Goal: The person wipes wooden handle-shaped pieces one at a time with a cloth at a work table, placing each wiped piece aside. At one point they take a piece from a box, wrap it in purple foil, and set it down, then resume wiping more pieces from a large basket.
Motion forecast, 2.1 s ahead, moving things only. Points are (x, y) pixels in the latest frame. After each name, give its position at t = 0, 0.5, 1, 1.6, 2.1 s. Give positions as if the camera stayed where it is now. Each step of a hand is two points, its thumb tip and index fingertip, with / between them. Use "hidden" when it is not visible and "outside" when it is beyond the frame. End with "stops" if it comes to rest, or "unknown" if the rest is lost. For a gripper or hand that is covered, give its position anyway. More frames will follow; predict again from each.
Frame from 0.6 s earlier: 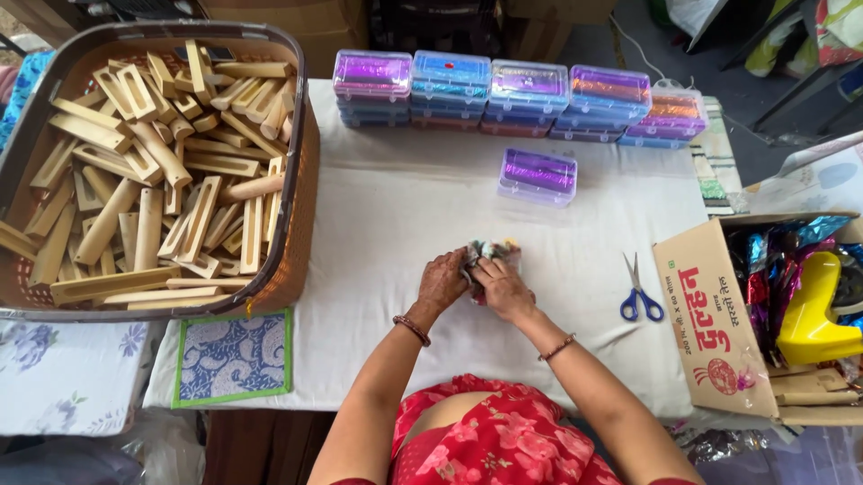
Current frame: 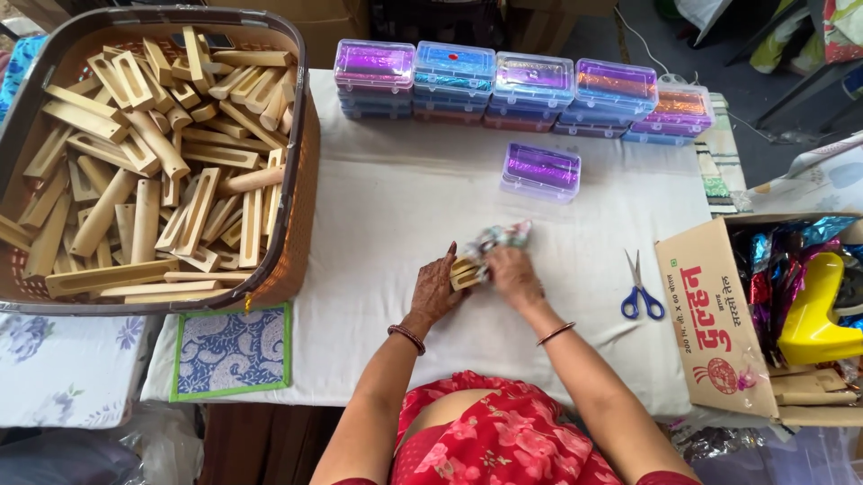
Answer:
patterned wiping cloth: (500, 242) (493, 259) (477, 260) (494, 256) (509, 250)
slotted wooden handle pieces: (471, 271) (484, 263) (497, 256) (469, 272) (479, 267)
right hand: (492, 264)/(488, 254) (460, 284)/(462, 270) (465, 285)/(457, 272) (484, 258)/(485, 245) (518, 254)/(508, 239)

